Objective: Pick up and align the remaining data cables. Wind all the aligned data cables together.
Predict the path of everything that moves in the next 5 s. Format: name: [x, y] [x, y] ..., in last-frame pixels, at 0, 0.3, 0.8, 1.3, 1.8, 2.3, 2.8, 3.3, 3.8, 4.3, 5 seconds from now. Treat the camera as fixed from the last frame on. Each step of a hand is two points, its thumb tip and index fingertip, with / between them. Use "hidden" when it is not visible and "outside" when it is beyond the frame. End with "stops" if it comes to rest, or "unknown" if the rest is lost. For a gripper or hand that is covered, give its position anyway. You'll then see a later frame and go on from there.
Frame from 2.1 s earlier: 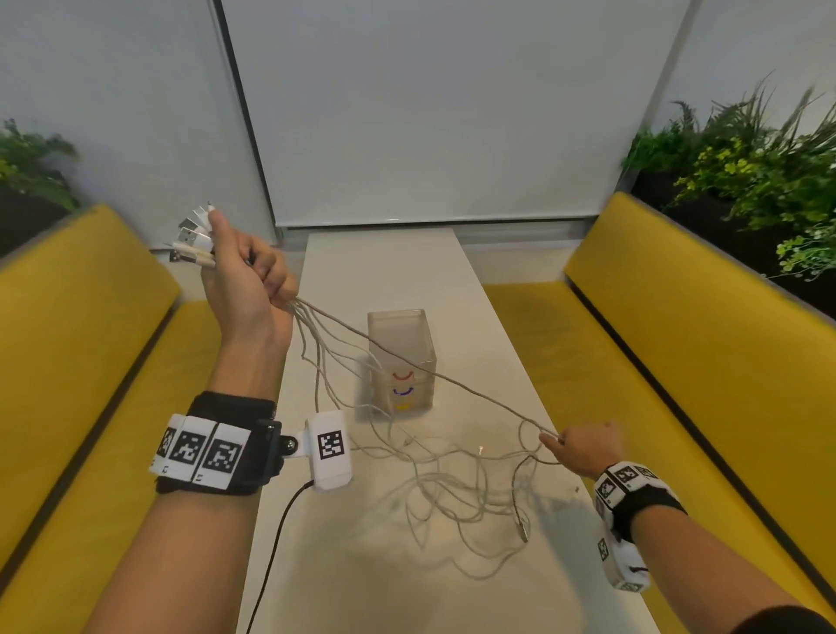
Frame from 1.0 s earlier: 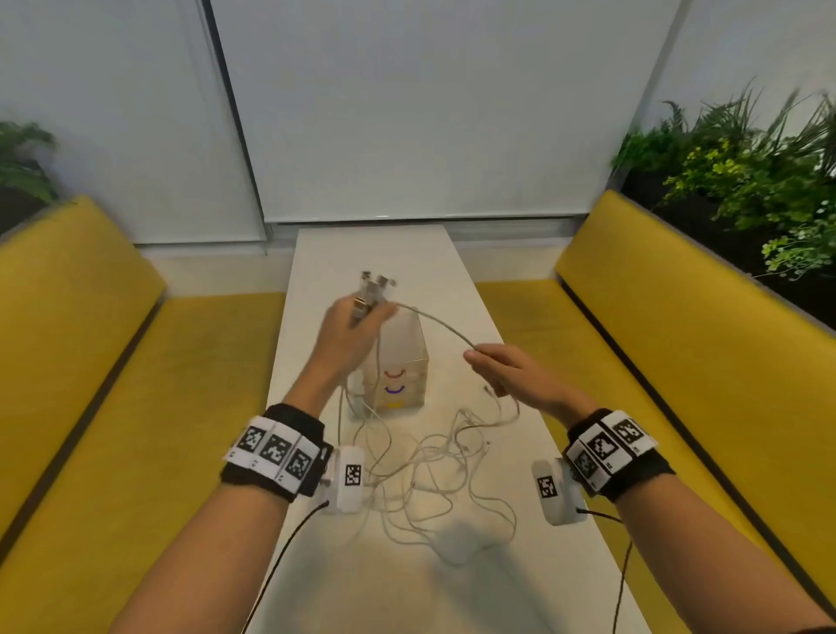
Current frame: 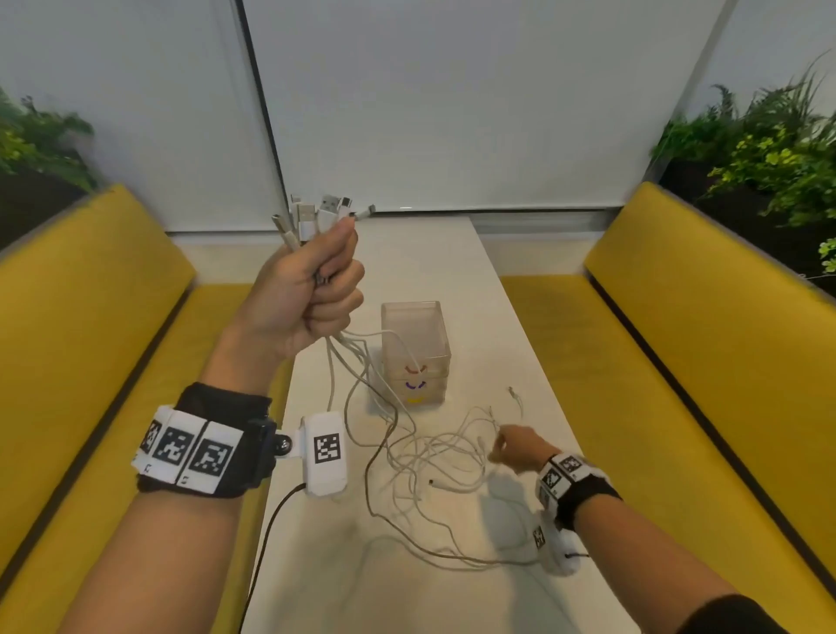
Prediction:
bundle of white data cables: [355, 359] [344, 371] [351, 379] [344, 384] [326, 385] [323, 377] [348, 376] [430, 355] [418, 377] [438, 411] [416, 386]
left hand: [351, 219]/[323, 273] [349, 241]/[311, 287] [387, 268]/[361, 301] [372, 267]/[349, 303] [350, 266]/[323, 300] [337, 255]/[310, 291] [370, 269]/[341, 303] [451, 324]/[458, 305] [431, 283]/[427, 306] [453, 443]/[412, 438] [431, 387]/[434, 405]
right hand: [489, 456]/[500, 454] [515, 493]/[517, 501] [511, 316]/[492, 317] [482, 495]/[482, 502] [481, 501]/[484, 499] [560, 459]/[556, 464] [491, 414]/[497, 389] [392, 389]/[395, 399] [391, 401]/[434, 417] [436, 419]/[440, 423] [421, 385]/[422, 389]

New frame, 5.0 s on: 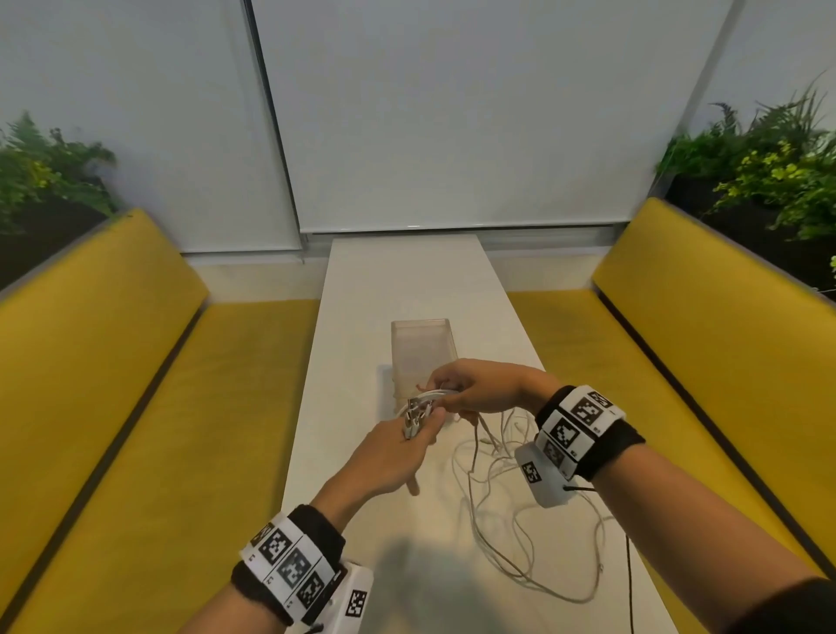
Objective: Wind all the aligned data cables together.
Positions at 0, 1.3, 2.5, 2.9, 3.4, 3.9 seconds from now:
bundle of white data cables: [428, 405] [398, 374] [408, 375] [413, 385] [435, 402] [416, 373]
left hand: [444, 406]/[446, 424] [395, 319]/[427, 336] [446, 353]/[473, 345] [444, 395]/[470, 407] [456, 428]/[460, 451] [412, 356]/[417, 393]
right hand: [433, 404]/[434, 408] [392, 399]/[395, 409] [426, 414]/[434, 422] [429, 421]/[429, 415] [434, 394]/[431, 409] [405, 350]/[401, 376]

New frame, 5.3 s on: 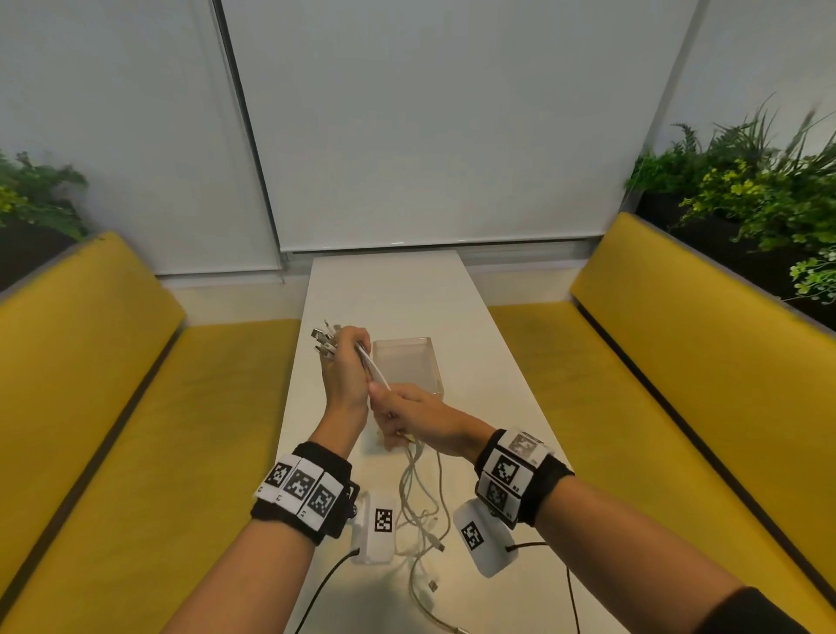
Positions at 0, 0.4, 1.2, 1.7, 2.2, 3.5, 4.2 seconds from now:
bundle of white data cables: [375, 373] [371, 362] [359, 363] [391, 396] [401, 411] [369, 363] [369, 365]
left hand: [362, 338]/[363, 351] [363, 314]/[367, 334] [374, 313]/[366, 333] [404, 416]/[386, 421] [405, 438]/[391, 441] [383, 334]/[394, 358] [380, 318]/[367, 367]
right hand: [369, 383]/[382, 412] [364, 401]/[392, 414] [375, 409]/[412, 416] [409, 425]/[422, 419] [409, 408]/[406, 412] [381, 380]/[385, 405] [350, 428]/[378, 452]

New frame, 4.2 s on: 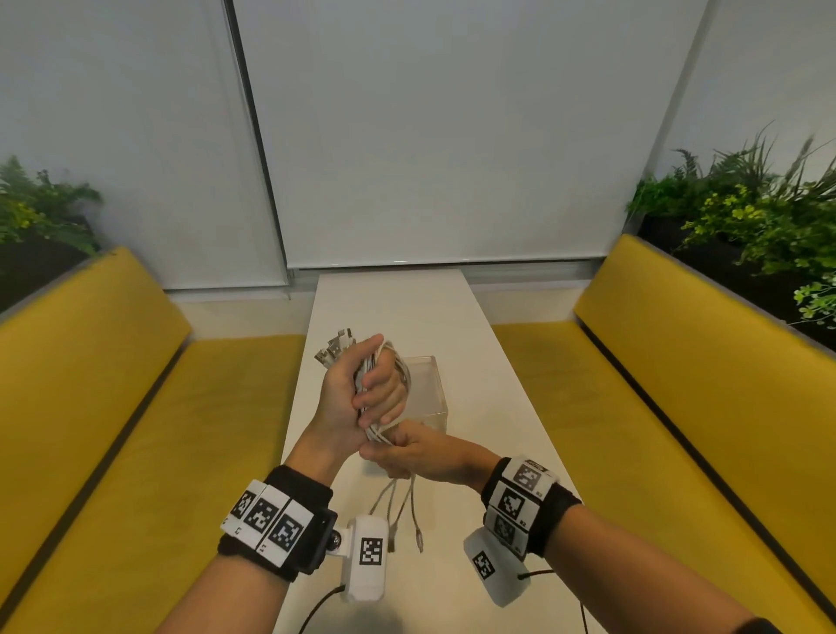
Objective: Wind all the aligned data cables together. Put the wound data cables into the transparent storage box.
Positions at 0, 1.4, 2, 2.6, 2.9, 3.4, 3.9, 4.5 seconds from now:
bundle of white data cables: [376, 386] [422, 469] [397, 443] [396, 413] [408, 403] [468, 372] [474, 370] [461, 364]
left hand: [387, 339]/[374, 388] [441, 515]/[430, 518] [448, 501]/[449, 506] [440, 456]/[440, 428] [447, 450]/[444, 439] [440, 391]/[419, 409] [458, 425]/[456, 417] [470, 374]/[451, 395]
right hand: [356, 449]/[383, 473] [377, 443]/[412, 480] [408, 430]/[407, 439] [419, 403]/[414, 420] [431, 389]/[428, 412] [498, 368]/[478, 380] [505, 374]/[481, 380] [488, 373]/[459, 389]

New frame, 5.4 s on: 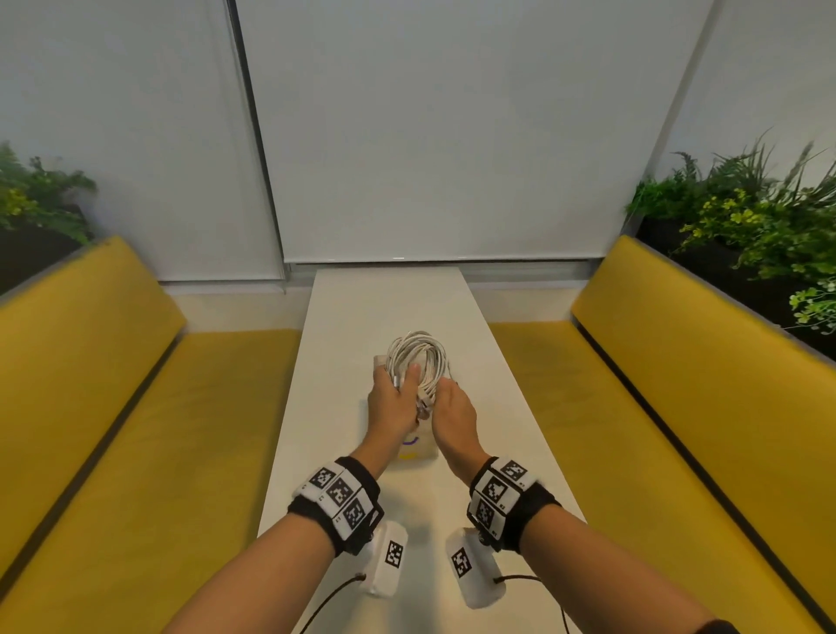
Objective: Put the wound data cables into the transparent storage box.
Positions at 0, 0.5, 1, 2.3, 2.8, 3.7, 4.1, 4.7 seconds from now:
bundle of white data cables: [418, 363] [367, 419] [356, 429] [414, 433] [420, 434] [426, 438] [420, 435] [415, 414]
transparent storage box drawer: [401, 401] [401, 401] [371, 397] [412, 419] [423, 416] [425, 410] stops
left hand: [415, 361]/[402, 371] [358, 417]/[358, 428] [350, 427]/[347, 439] [404, 434]/[409, 444] [413, 438]/[395, 424] [418, 447]/[421, 430] [430, 452]/[424, 439] [428, 440]/[418, 420]
right hand: [445, 378]/[426, 396] [454, 426]/[443, 442] [398, 427]/[406, 432] [409, 470]/[412, 459] [415, 470]/[420, 459] [417, 480]/[419, 464] [420, 468]/[418, 461] [422, 483]/[416, 468]

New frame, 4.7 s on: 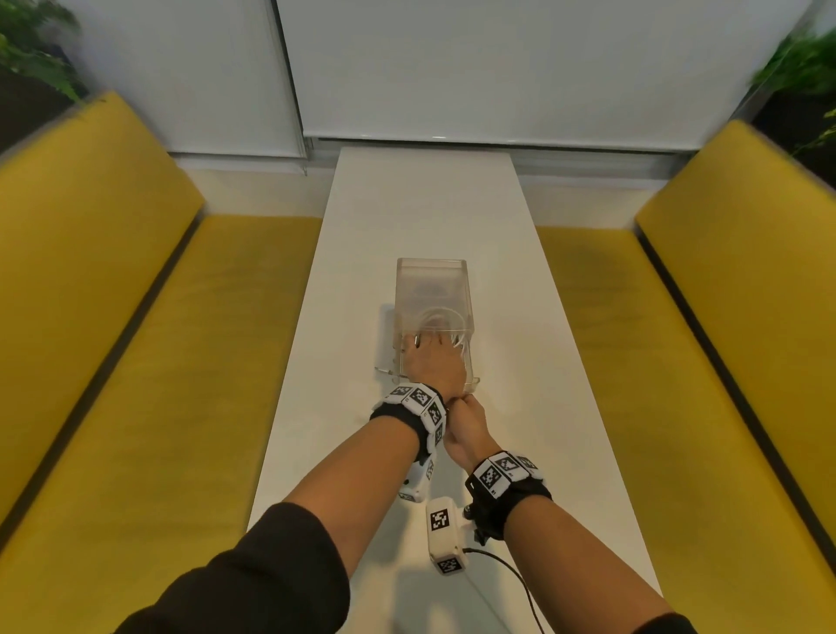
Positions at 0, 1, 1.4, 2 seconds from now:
left hand: [453, 360]/[443, 336] [400, 360]/[400, 372] [410, 354]/[412, 353] [446, 381]/[443, 374]

